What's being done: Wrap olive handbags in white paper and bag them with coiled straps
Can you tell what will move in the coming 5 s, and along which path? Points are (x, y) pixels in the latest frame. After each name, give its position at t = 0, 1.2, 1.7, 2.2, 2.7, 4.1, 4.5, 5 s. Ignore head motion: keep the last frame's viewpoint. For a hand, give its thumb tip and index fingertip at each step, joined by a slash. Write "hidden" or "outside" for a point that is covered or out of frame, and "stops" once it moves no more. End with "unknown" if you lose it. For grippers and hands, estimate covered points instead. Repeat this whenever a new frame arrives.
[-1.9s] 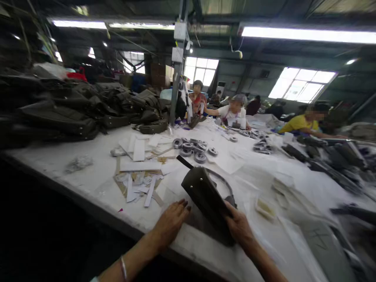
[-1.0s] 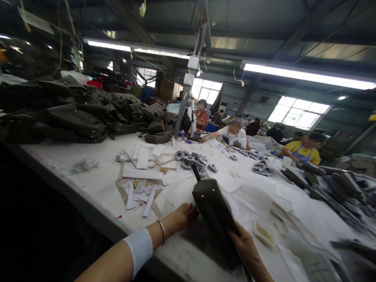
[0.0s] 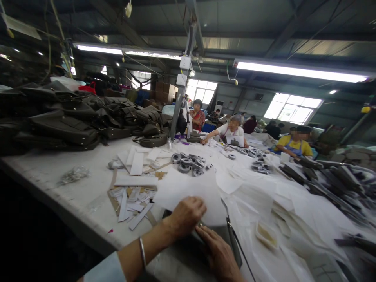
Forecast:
olive handbag: (209, 239) (199, 233) (194, 227) (196, 219) (201, 227) (198, 231) (199, 231) (201, 234)
thin white wrapping paper sheet: (189, 194) (259, 205) (266, 196) (266, 196) (266, 196) (266, 196) (250, 204) (238, 192)
left hand: (200, 215)/(202, 215) (208, 227)/(215, 218) (203, 226)/(205, 219) (181, 227)/(194, 222) (182, 230)/(199, 233) (199, 269)/(212, 242) (200, 270)/(212, 242) (200, 274)/(213, 242)
right hand: (205, 251)/(193, 231) (279, 224)/(282, 230) (204, 256)/(205, 221) (198, 248)/(199, 232) (218, 252)/(205, 236) (262, 220)/(264, 225) (272, 220)/(283, 234) (249, 187)/(241, 183)

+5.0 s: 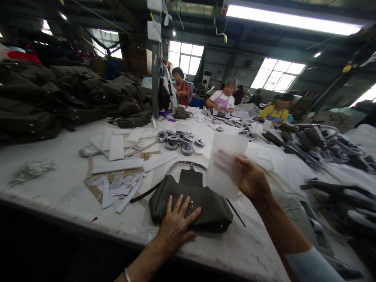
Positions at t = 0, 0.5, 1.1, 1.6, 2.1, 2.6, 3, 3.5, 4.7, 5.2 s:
olive handbag: (191, 204) (187, 212) (186, 200) (186, 198) (190, 200) (190, 200) (190, 200) (189, 200) (189, 197) (189, 197)
thin white wrapping paper sheet: (226, 164) (188, 199) (193, 202) (191, 198) (193, 195) (194, 197) (194, 196) (196, 196) (190, 199) (190, 198)
left hand: (191, 234)/(201, 208) (193, 229)/(197, 212) (189, 227)/(195, 212) (183, 226)/(187, 225) (186, 207)/(194, 200) (186, 211)/(192, 209) (185, 212)/(189, 212) (200, 202)/(200, 197) (185, 186)/(183, 185) (183, 184)/(182, 187)
right hand: (237, 157)/(229, 154) (221, 190)/(220, 191) (192, 229)/(182, 205) (182, 225)/(181, 201) (190, 213)/(184, 201) (195, 202)/(192, 205) (193, 204)/(189, 204) (199, 204)/(188, 202) (192, 186)/(191, 184) (191, 185)/(193, 192)

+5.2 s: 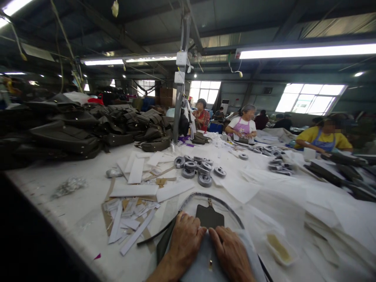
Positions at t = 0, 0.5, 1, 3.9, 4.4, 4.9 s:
olive handbag: (209, 249) (210, 260) (210, 259) (226, 245) (210, 264) (208, 261)
thin white wrapping paper sheet: (210, 255) (212, 268) (211, 269) (241, 254) (210, 267) (211, 265)
right hand: (211, 230)/(214, 242) (211, 230)/(217, 242) (212, 226)/(219, 220) (204, 228)/(211, 231) (234, 276)/(233, 242) (254, 273)/(246, 261)

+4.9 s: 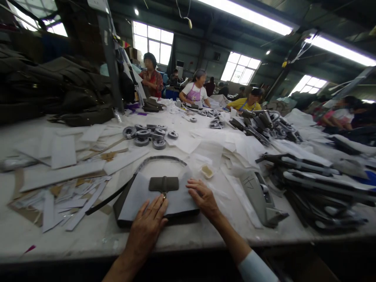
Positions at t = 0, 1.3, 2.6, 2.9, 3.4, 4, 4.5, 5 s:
left hand: (162, 214)/(168, 201) (163, 215)/(168, 202) (161, 214)/(169, 202) (161, 216)/(168, 204) (166, 215)/(174, 204) (172, 218)/(177, 203) (167, 216)/(180, 203) (167, 221)/(182, 208)
right hand: (189, 190)/(186, 186) (175, 192)/(171, 193) (164, 195)/(163, 196) (164, 199)/(162, 201) (178, 208)/(175, 197) (170, 181)/(175, 179) (169, 181)/(176, 178) (172, 195)/(174, 179)

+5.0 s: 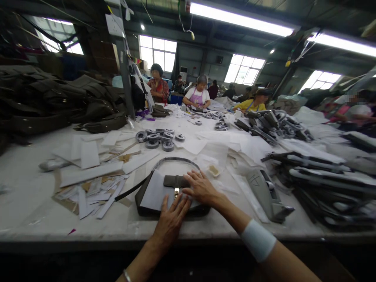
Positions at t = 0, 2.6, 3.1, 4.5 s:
olive handbag: (173, 193) (178, 190) (175, 188) (174, 184)
thin white wrapping paper sheet: (172, 193) (185, 187) (178, 187) (174, 183)
white foam pad: hidden (222, 228) (180, 214) (163, 200)
left hand: (179, 212)/(191, 201) (175, 200)/(189, 192) (182, 206)/(188, 192) (162, 204)/(174, 193)
right hand: (182, 190)/(183, 177) (255, 244)/(247, 231) (202, 200)/(201, 201) (196, 193)/(187, 189)

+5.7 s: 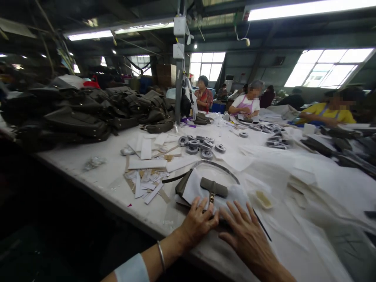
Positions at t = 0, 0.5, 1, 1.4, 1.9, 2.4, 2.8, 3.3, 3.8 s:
thin white wrapping paper sheet: (210, 201) (215, 199) (213, 196) (212, 194) (212, 190) stops
white foam strip: (147, 164) (147, 164) (148, 164) (149, 158) (227, 197) (222, 202) (221, 202) (216, 201) (215, 201)
left hand: (213, 220)/(219, 214) (196, 195)/(201, 190) (156, 168)/(157, 166) (155, 157)/(155, 157) (234, 190)/(235, 190) (232, 202)/(233, 203) (230, 204)/(232, 204) (222, 191)/(229, 191) (216, 211)/(221, 200)
right hand: (220, 228)/(219, 206) (215, 227)/(214, 206) (215, 225)/(212, 204) (210, 230)/(212, 203) (210, 229)/(211, 204) (218, 226)/(215, 212) (242, 215)/(236, 208) (222, 216)/(223, 198) (226, 217)/(222, 201)

